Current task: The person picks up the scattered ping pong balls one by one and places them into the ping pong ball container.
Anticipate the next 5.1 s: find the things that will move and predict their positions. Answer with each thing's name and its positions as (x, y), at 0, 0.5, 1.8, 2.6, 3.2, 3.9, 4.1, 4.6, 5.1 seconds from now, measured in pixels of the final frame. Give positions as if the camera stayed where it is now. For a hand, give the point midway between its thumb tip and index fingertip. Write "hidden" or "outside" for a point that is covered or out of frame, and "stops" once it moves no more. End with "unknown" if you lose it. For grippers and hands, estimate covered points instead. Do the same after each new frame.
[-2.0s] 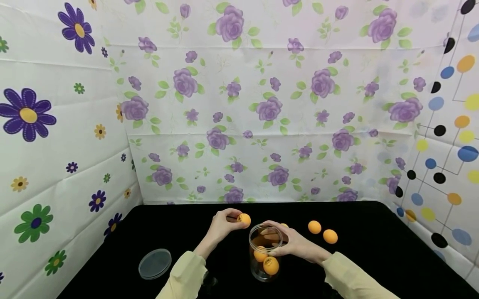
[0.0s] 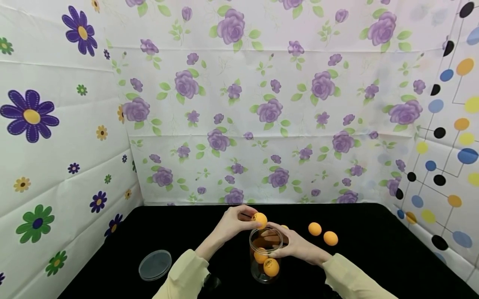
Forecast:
orange ping pong ball: (260, 221) (263, 224) (260, 260) stops
left hand: (257, 217) (259, 219) (258, 218) (251, 226) (256, 235) stops
right hand: (264, 234) (265, 233) (263, 235) (263, 235) (263, 235) (265, 234) (265, 234) (266, 232) (278, 227)

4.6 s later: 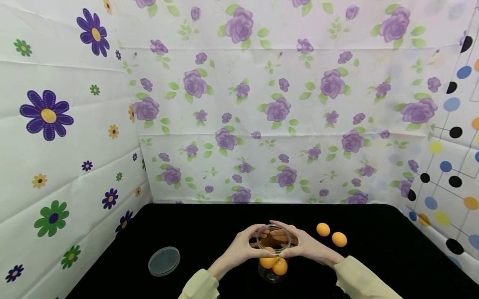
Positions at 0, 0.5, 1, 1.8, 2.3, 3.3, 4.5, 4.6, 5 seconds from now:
right hand: (273, 232) (285, 227) (293, 224) (292, 222) (291, 223) (289, 221) (287, 225) stops

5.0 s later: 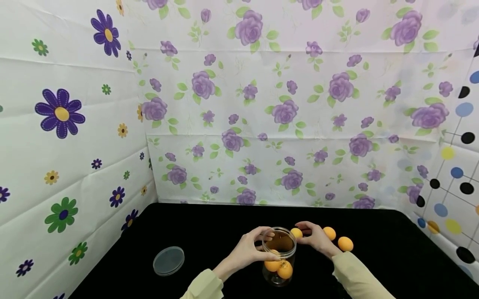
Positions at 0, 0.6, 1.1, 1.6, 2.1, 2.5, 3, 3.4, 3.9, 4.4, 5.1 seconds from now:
orange ping pong ball: (296, 234) (297, 234) (296, 234) (294, 231) (296, 225) (297, 224) (296, 222) (295, 220) (293, 218) (287, 221) (285, 224)
right hand: (291, 230) (290, 230) (291, 230) (289, 227) (291, 222) (292, 220) (292, 218) (291, 215) (290, 213) (285, 216) (282, 219)

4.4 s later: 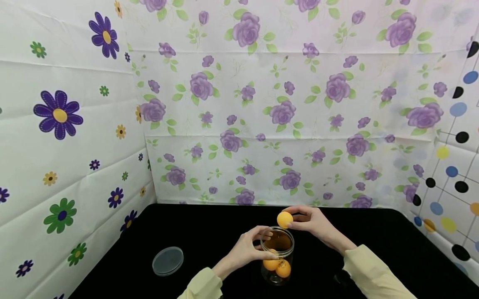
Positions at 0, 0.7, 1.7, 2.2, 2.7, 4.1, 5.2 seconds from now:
orange ping pong ball: (284, 220) (283, 224) (281, 250) stops
right hand: (283, 216) (280, 218) (281, 218) (287, 217) (303, 215) (331, 218) (342, 227)

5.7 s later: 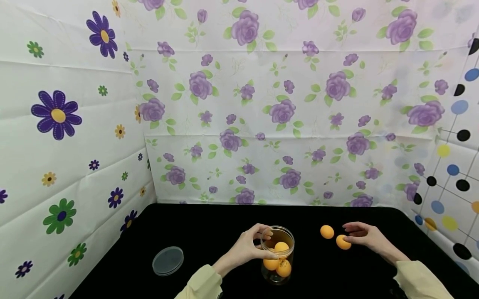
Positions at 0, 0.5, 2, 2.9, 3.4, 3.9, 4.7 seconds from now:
orange ping pong ball: (344, 242) (344, 242) (343, 241) (344, 239) (340, 236) (336, 232) (329, 230)
right hand: (340, 228) (339, 230) (336, 236) (337, 234) (334, 230) (330, 227) (322, 224)

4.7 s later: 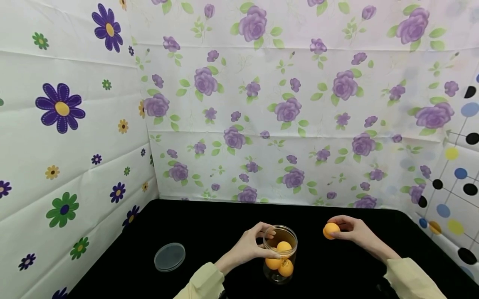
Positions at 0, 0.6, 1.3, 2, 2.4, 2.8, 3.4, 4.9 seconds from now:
orange ping pong ball: (332, 231) (325, 228) (314, 225) (305, 222) (299, 223) (293, 222) (282, 225) (272, 243)
right hand: (326, 225) (318, 222) (308, 219) (299, 218) (294, 217) (288, 217) (277, 219) (306, 212)

